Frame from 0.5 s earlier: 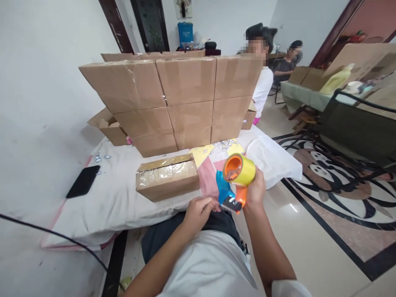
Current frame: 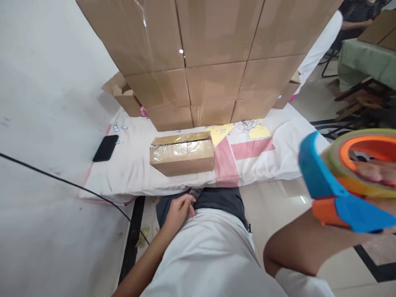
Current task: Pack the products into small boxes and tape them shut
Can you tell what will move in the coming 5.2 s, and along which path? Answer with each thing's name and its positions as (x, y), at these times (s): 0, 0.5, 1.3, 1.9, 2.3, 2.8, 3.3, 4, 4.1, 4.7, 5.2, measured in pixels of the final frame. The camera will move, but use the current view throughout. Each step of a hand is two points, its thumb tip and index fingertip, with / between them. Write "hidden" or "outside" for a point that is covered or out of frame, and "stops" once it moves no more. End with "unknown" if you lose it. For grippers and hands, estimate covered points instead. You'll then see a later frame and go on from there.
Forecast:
long cardboard box with glossy tape: (183, 153) (183, 153) (183, 153) (183, 153) (182, 140) (182, 138) (182, 138) (183, 139) (179, 138) stops
orange and blue tape dispenser: (261, 147) (259, 133) (259, 133) (259, 133) (259, 133) (274, 132) (297, 122) stops
left hand: (197, 188)/(199, 196) (193, 174)/(198, 177) (194, 181)/(191, 174) (196, 166)/(192, 149) (191, 149)/(193, 137) (198, 155)/(192, 128) (197, 155)/(194, 130) (196, 154)/(195, 132) (193, 155)/(193, 133) (189, 156)/(190, 135) (186, 154)/(187, 135)

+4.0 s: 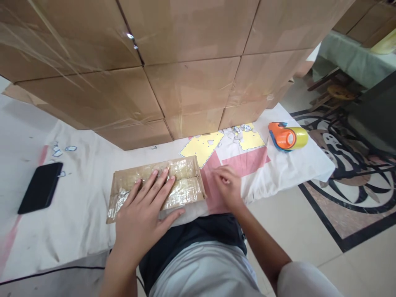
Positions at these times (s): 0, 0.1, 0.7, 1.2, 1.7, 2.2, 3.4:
long cardboard box with glossy tape: (157, 188) (152, 188) (151, 187) (148, 185) (147, 187) (146, 186) (150, 184)
left hand: (180, 205)/(174, 176) (176, 206)/(171, 177) (171, 208)/(168, 179) (166, 205)/(163, 178) (165, 203)/(162, 177) (164, 202)/(162, 178) (162, 202)/(163, 177)
right hand: (214, 176)/(209, 174) (203, 189)/(194, 181) (201, 187)/(190, 180) (206, 180)/(196, 170) (258, 137)/(254, 134) (253, 130)/(252, 132) (188, 175)/(195, 181)

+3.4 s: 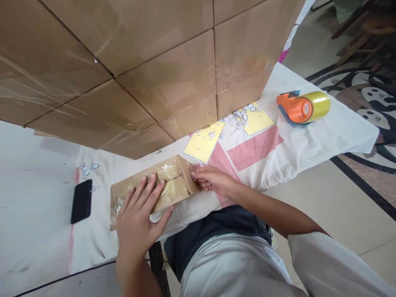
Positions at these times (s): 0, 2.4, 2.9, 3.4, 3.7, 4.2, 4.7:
long cardboard box with glossy tape: (155, 188) hidden hidden (150, 193) (148, 195) (145, 199) (149, 194)
right hand: (188, 174)/(199, 178) (195, 178)/(194, 179) (199, 195)/(199, 180) (206, 187)/(199, 175) (204, 185)/(198, 175) (195, 205)/(193, 181) (206, 184)/(201, 178)

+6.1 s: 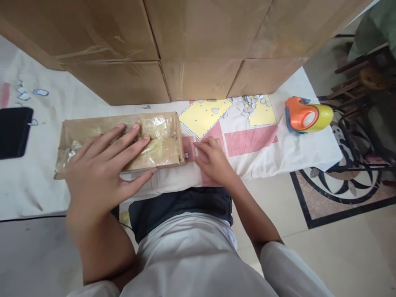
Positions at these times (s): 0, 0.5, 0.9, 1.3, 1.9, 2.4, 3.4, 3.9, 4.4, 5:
long cardboard box with glossy tape: (123, 144) (116, 146) (116, 148) (114, 146) (113, 150) (116, 160) (114, 163) (120, 163) (122, 160) (118, 156)
left hand: (154, 164)/(152, 136) (151, 167)/(148, 135) (150, 167)/(147, 135) (149, 168)/(147, 139) (150, 170)/(147, 144) (147, 176)/(149, 151) (149, 185)/(149, 158) (150, 180)/(152, 152) (150, 179)/(150, 150) (149, 174)/(150, 145)
right hand: (198, 154)/(194, 147) (190, 155)/(185, 155) (189, 156)/(185, 156) (190, 152)/(185, 156) (189, 157)/(185, 157) (223, 140)/(221, 140) (284, 88)/(278, 91) (267, 114)/(268, 111) unknown

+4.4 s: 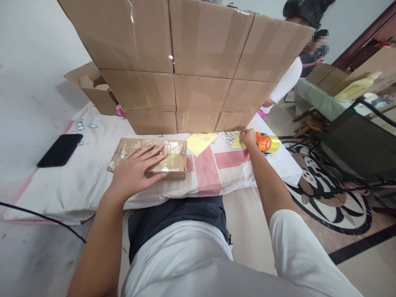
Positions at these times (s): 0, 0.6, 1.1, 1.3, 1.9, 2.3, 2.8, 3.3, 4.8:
long cardboard box with glossy tape: (150, 158) (149, 155) (146, 157) (145, 157) (145, 156) (153, 155) (159, 152) (163, 153) (168, 151)
small white label sticker: hidden hidden (227, 141) (225, 143) (224, 142) (205, 137) (195, 147) (186, 159) (185, 155)
left hand: (165, 172)/(166, 155) (164, 168)/(167, 151) (165, 171)/(167, 152) (165, 172)/(168, 152) (165, 172)/(168, 149) (165, 170)/(167, 152) (163, 169)/(170, 151) (162, 170)/(170, 150) (163, 167)/(173, 150)

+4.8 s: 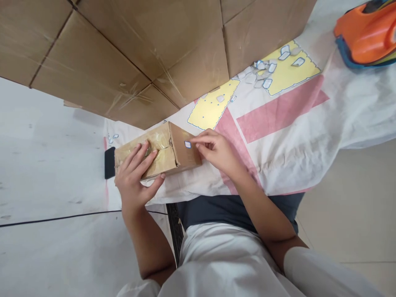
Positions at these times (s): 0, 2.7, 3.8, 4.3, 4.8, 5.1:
small cardboard box with torn flaps: (72, 104) (77, 89) (76, 101) (103, 180) (151, 199) (158, 189)
pink tissue pack: hidden (99, 102) (108, 144) (88, 154) (11, 191) (105, 186)
left hand: (163, 171)/(159, 150) (97, 94)/(75, 101) (92, 107)/(71, 108) (118, 197)/(86, 181) (151, 224)/(145, 205) (150, 198)/(144, 187)
right hand: (198, 145)/(188, 142) (107, 112)/(107, 102) (115, 156)/(109, 133) unknown

